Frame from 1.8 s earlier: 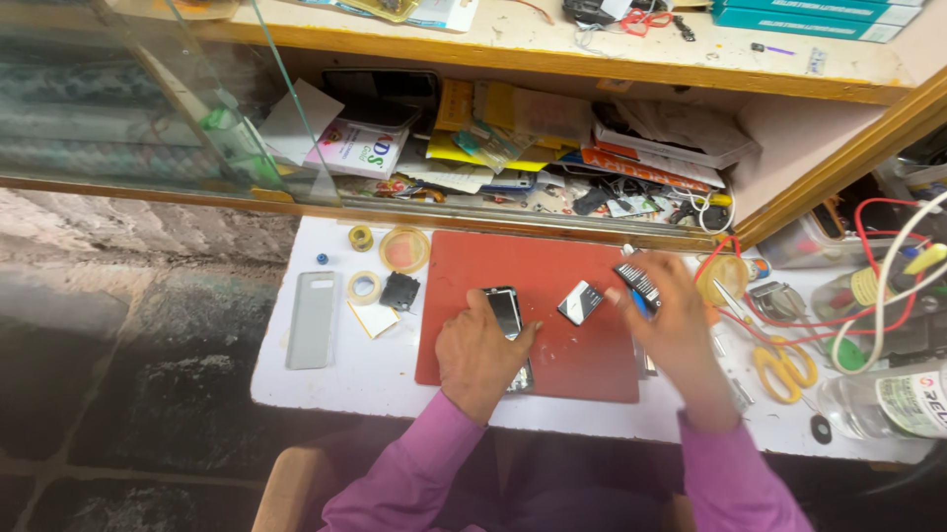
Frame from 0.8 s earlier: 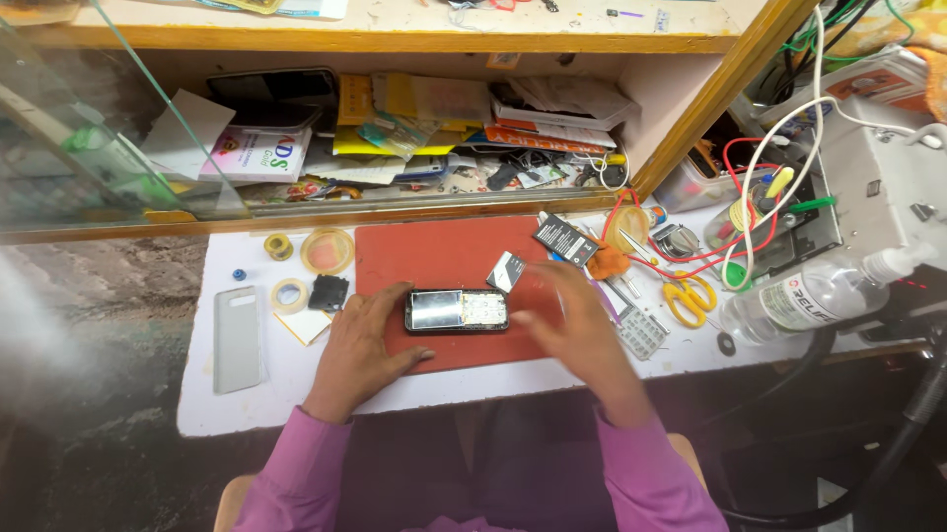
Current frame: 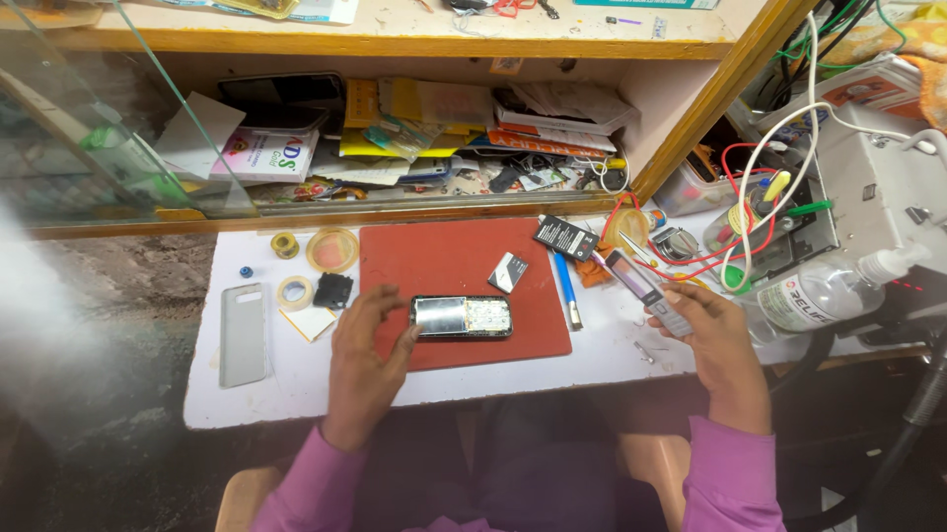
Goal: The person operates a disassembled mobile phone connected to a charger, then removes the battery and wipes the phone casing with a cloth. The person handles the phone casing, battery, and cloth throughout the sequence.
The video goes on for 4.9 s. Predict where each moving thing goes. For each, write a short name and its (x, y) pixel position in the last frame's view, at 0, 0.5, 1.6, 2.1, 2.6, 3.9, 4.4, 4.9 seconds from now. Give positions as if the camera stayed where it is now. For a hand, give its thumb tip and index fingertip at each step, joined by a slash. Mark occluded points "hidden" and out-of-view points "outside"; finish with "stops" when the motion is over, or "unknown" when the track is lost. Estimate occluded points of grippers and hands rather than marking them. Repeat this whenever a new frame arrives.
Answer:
silver phone front casing with keypad: (647, 291) (635, 283) (504, 314) (476, 312) (482, 307) (498, 286) (526, 328) (685, 412)
orange cloth: (595, 272) (595, 272) (599, 266) (614, 234) (628, 229) (563, 337) (898, 329) outside
left hand: (416, 327)/(400, 302) (579, 405)/(576, 372) (475, 288)/(526, 287) (442, 278)/(509, 279) (460, 288)/(502, 273) (532, 308)/(520, 269) (520, 308)/(539, 300) (645, 354)/(693, 396)
right hand: (671, 298)/(662, 289) (652, 307)/(653, 291) (613, 254)/(618, 240) (631, 227)/(638, 227) (651, 238)/(657, 212) (582, 332)/(567, 310) (881, 315)/(883, 308) (937, 224)/(919, 220)

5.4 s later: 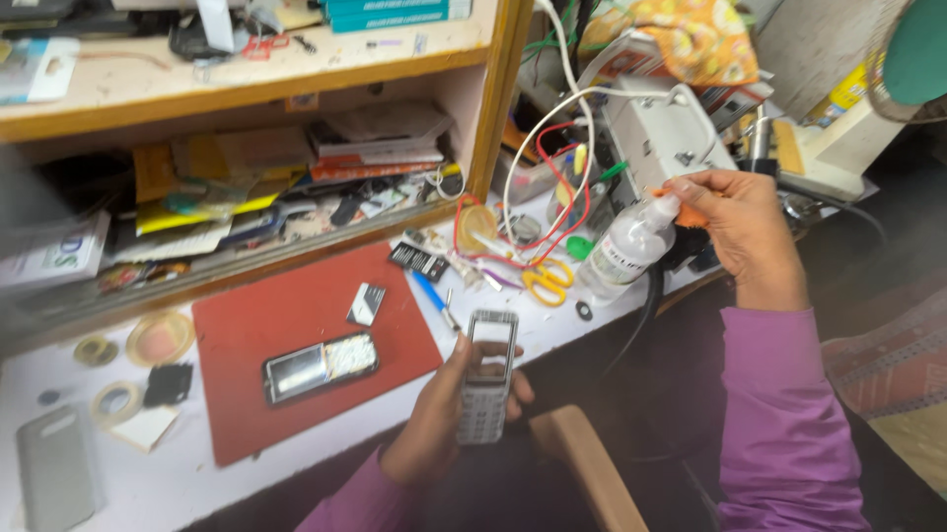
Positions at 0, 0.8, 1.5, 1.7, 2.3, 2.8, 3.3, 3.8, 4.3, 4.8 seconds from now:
silver phone front casing with keypad: (487, 377) (361, 337) (339, 338) (350, 380) (351, 356) (356, 388) (347, 375) (350, 387) (328, 359) (343, 392)
orange cloth: (687, 208) (363, 355) (333, 350) (346, 350) (347, 379) (345, 347) (334, 355) (341, 345) (329, 372) (329, 349)
left hand: (459, 338)/(517, 356) (341, 360)/(380, 323) (317, 375)/(366, 341) (313, 379)/(352, 336) (318, 379)/(364, 339) (316, 387)/(363, 345) (312, 381)/(365, 347) (312, 385)/(358, 344) (294, 381)/(341, 337) (299, 386)/(354, 352)
right hand: (678, 187)/(670, 186) (365, 400)/(345, 360) (352, 389)/(314, 363) (373, 391)/(341, 357) (370, 424)/(331, 398) (378, 380)/(348, 353) (356, 393)/(320, 369) (360, 387)/(324, 353) (355, 410)/(316, 390) (355, 383)/(311, 361)

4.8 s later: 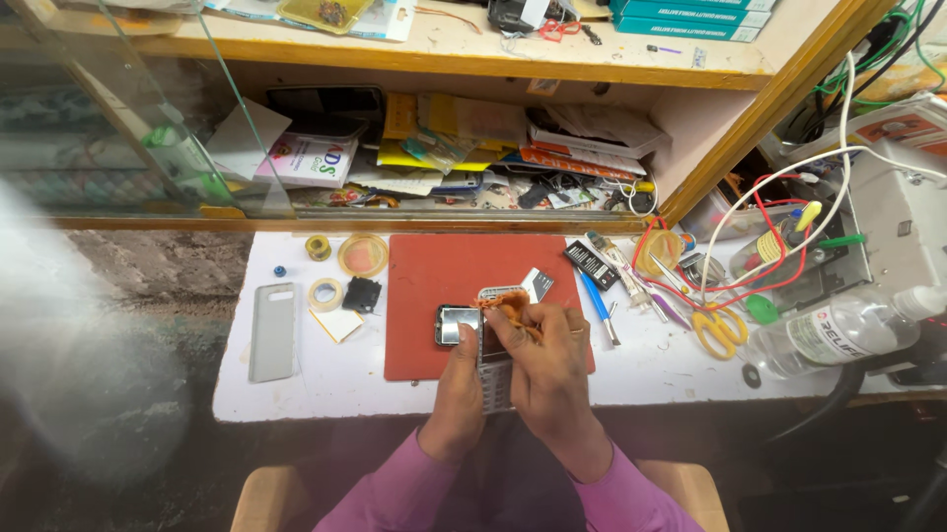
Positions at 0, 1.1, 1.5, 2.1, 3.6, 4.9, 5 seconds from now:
silver phone front casing with keypad: (494, 350) (493, 351) (487, 328) (497, 337) (512, 380) (488, 336) (490, 325)
orange cloth: (507, 306) (505, 314) (533, 328) (508, 319) (539, 338) (483, 336) (477, 316)
left hand: (460, 329)/(511, 317) (466, 333)/(504, 313) (484, 312)/(480, 286) (480, 322)/(508, 297) (472, 340)/(534, 334) (459, 321)/(516, 325) (461, 322)/(516, 319)
right hand: (518, 346)/(492, 312) (518, 344)/(499, 317) (564, 345)/(538, 311) (518, 353)/(512, 328) (540, 322)/(517, 314) (468, 417)/(489, 340) (463, 414)/(489, 321)

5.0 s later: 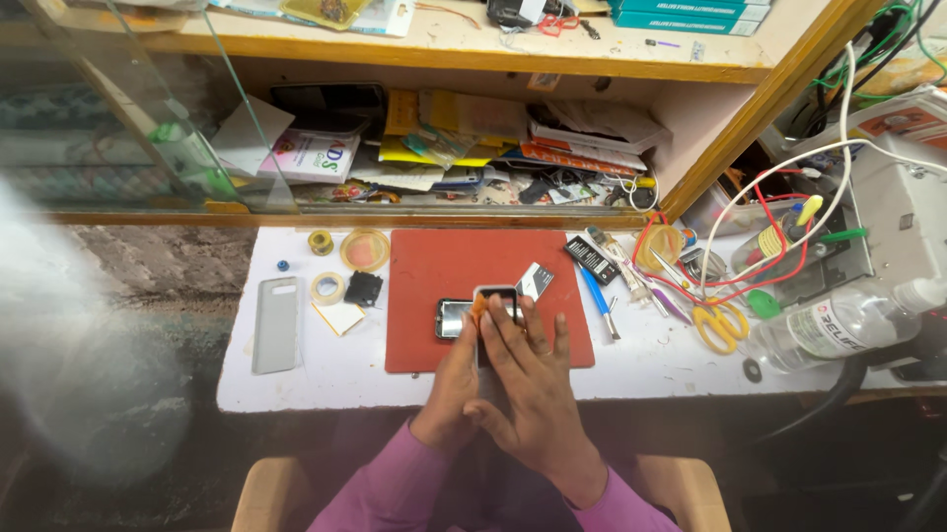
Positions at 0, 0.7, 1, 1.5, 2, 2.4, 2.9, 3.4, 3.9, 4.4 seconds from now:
silver phone front casing with keypad: (491, 318) (498, 336) (494, 324) (484, 342) (482, 329) (469, 325) (452, 320) (456, 310) (465, 289) (467, 282)
orange cloth: (478, 307) (501, 309) (481, 346) (499, 293) (480, 334) (487, 334) (468, 352) (444, 341) (447, 296) (439, 287)
left hand: (464, 315)/(517, 312) (473, 328)/(519, 315) (462, 317)/(526, 322) (453, 320)/(508, 306) (446, 302)/(512, 309) (421, 298)/(495, 293) (401, 297)/(475, 285) (419, 312)/(487, 298) (426, 311)/(489, 286) (428, 313)/(496, 281)
right hand: (464, 404)/(490, 313) (469, 420)/(514, 317) (453, 465)/(490, 345) (473, 405)/(514, 303) (474, 444)/(497, 343) (480, 443)/(504, 342) (453, 470)/(487, 358) (431, 465)/(463, 333) (440, 417)/(462, 303) (432, 407)/(459, 288)

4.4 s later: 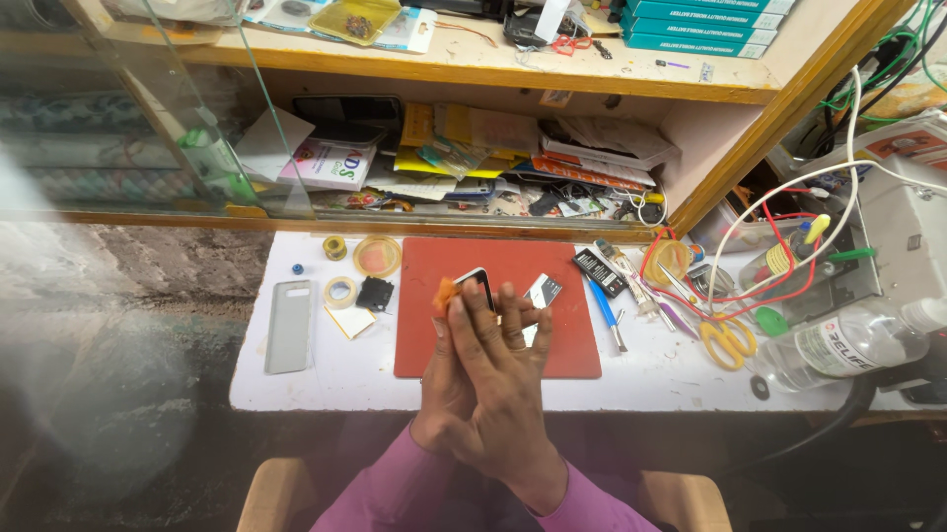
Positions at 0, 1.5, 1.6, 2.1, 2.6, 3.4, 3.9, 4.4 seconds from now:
silver phone front casing with keypad: (472, 290) (456, 334) (471, 334) (477, 309) (490, 304) (484, 320) (403, 338) (562, 357)
orange cloth: (445, 294) (474, 347) (488, 351) (545, 366) (477, 321) (486, 327) (664, 265) (681, 272)
left hand: (433, 320)/(500, 289) (426, 318)/(475, 300) (461, 311)/(468, 306) (489, 330)/(481, 293) (495, 352)/(485, 304) (499, 365)/(475, 306) (407, 342)/(409, 317) (501, 392)/(463, 340)
right hand: (438, 412)/(465, 296) (466, 426)/(482, 360) (496, 400)/(496, 360) (555, 370)/(547, 354) (504, 361)/(482, 326) (521, 365)/(497, 328) (624, 309)/(657, 272) (580, 383)/(576, 360)

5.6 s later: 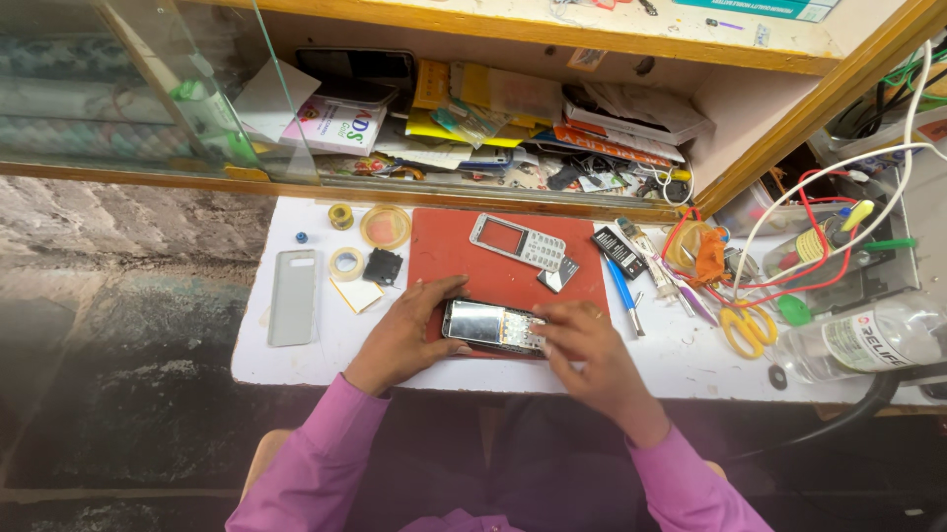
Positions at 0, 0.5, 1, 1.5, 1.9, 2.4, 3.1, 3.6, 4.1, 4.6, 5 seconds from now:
opened black phone body with screen: (496, 327) (498, 340) (517, 334) (518, 308) (517, 328) (505, 349) (497, 339) (467, 330) (450, 330) (455, 331) (476, 333)
left hand: (466, 350)/(463, 277) (464, 353)/(463, 277) (473, 331)/(481, 242) (508, 308)/(506, 323) (506, 322)/(498, 336) (497, 365)/(487, 375) (469, 345)/(463, 287) (469, 339)/(453, 273) (468, 340)/(455, 290) (470, 340)/(459, 289) (482, 335)/(475, 284)
right hand: (545, 344)/(535, 325) (542, 372)/(525, 347) (534, 325)/(523, 298) (531, 306)/(522, 289) (527, 321)/(515, 300) (528, 328)/(514, 311) (525, 312)/(523, 293) (464, 290)/(461, 281) (464, 292)/(470, 285) (467, 292)/(473, 287) (491, 310)/(494, 278)

